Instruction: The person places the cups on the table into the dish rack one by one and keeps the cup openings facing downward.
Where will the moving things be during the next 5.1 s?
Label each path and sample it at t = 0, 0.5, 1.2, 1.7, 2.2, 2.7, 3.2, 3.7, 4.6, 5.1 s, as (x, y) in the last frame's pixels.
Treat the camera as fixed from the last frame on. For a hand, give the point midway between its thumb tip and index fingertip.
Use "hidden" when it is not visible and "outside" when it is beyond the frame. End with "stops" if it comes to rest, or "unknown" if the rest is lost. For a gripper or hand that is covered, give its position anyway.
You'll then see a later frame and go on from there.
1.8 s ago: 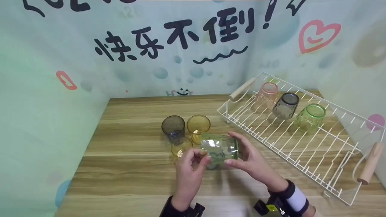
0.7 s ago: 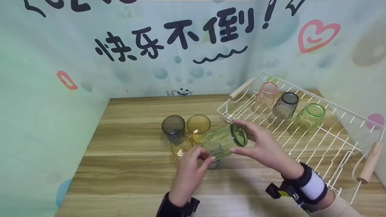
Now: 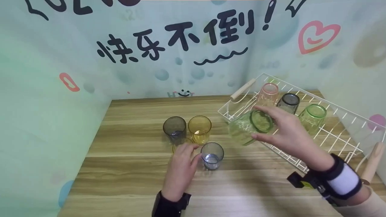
large green glass: (250, 127) (291, 119) (328, 118) (349, 124) (351, 129) (340, 136) (335, 133) (335, 133) (339, 133) (339, 133)
small yellow glass: (183, 146) (183, 146) (183, 146) (183, 146) (183, 146) (183, 150) (183, 148) (182, 148) (176, 145) (175, 137)
left hand: (199, 146) (192, 149) (189, 150) (187, 151) (190, 153) (189, 153) (189, 152) (189, 151) (181, 143) (177, 138)
right hand: (252, 117) (287, 107) (332, 103) (354, 107) (354, 111) (342, 122) (337, 120) (338, 120) (326, 105) (288, 110)

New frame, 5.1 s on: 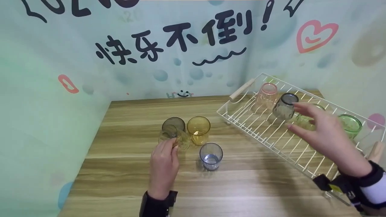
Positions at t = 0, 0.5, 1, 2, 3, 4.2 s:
small yellow glass: (175, 138) (183, 135) (197, 137) (222, 146) (221, 141) (243, 103)
left hand: (177, 139) (183, 139) (193, 142) (213, 149) (211, 149) (219, 157)
right hand: (287, 109) (258, 122) (237, 133) (226, 140) (227, 132) (244, 95)

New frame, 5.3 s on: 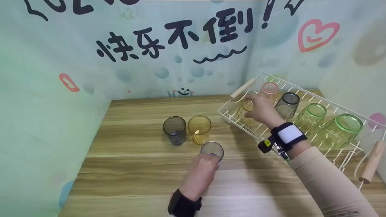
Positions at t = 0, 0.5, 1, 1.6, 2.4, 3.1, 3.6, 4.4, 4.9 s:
small pale blue glass: (212, 153) (212, 153) (209, 149) (208, 146) (215, 132) (224, 134) (225, 133) (237, 122) (257, 113)
left hand: (218, 158) (217, 155) (217, 155) (213, 148) (210, 136) (213, 137) (213, 137) (210, 133) (192, 122)
right hand: (245, 103) (242, 103) (242, 103) (241, 99) (226, 117) (227, 127) (227, 128) (240, 113) (261, 105)

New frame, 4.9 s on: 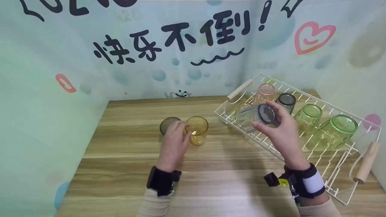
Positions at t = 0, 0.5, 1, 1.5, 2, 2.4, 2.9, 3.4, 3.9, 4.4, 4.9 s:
small pale blue glass: (255, 117) (269, 120) (271, 123) (267, 126) (264, 128) (264, 127) (264, 127) (267, 129) stops
large smoky gray glass: (169, 127) (169, 127) (169, 127) (169, 127) (171, 129) (170, 129) (170, 129) (170, 128) (175, 123) (208, 131) (223, 139)
left hand: (189, 125) (181, 125) (181, 128) (179, 128) (177, 129) (178, 131) (176, 131) (173, 127) (175, 123) (200, 133) (210, 139)
right hand: (258, 108) (267, 110) (270, 114) (265, 118) (263, 118) (264, 118) (265, 117) (260, 112) (241, 119) (232, 125) (228, 131)

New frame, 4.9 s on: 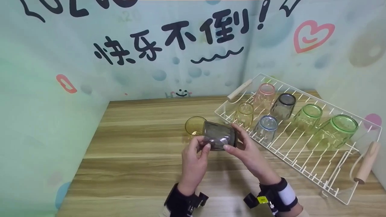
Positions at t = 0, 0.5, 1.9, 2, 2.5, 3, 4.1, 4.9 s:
large smoky gray glass: (220, 136) (223, 135) (272, 119) (278, 119) (296, 126) (298, 135) (293, 140) (295, 140)
left hand: (209, 138) (211, 138) (204, 129) (204, 129) (203, 131) (202, 131) (205, 130) (196, 127)
right hand: (227, 130) (229, 130) (276, 108) (282, 109) (298, 115) (301, 122) (296, 128) (288, 120)

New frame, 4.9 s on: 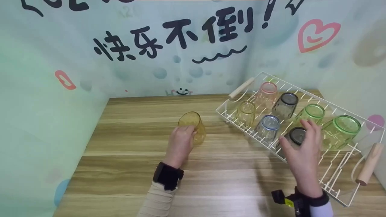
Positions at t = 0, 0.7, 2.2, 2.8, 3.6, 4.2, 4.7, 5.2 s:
large amber glass: (192, 127) (208, 128) (226, 141) (240, 136) (313, 129) (347, 146) (336, 153) (330, 154)
left hand: (195, 126) (202, 131) (216, 143) (218, 146) (199, 142) (190, 143) stops
right hand: (290, 123) (243, 130) (235, 134) (249, 128) (320, 120) (355, 134) (342, 139) (334, 139)

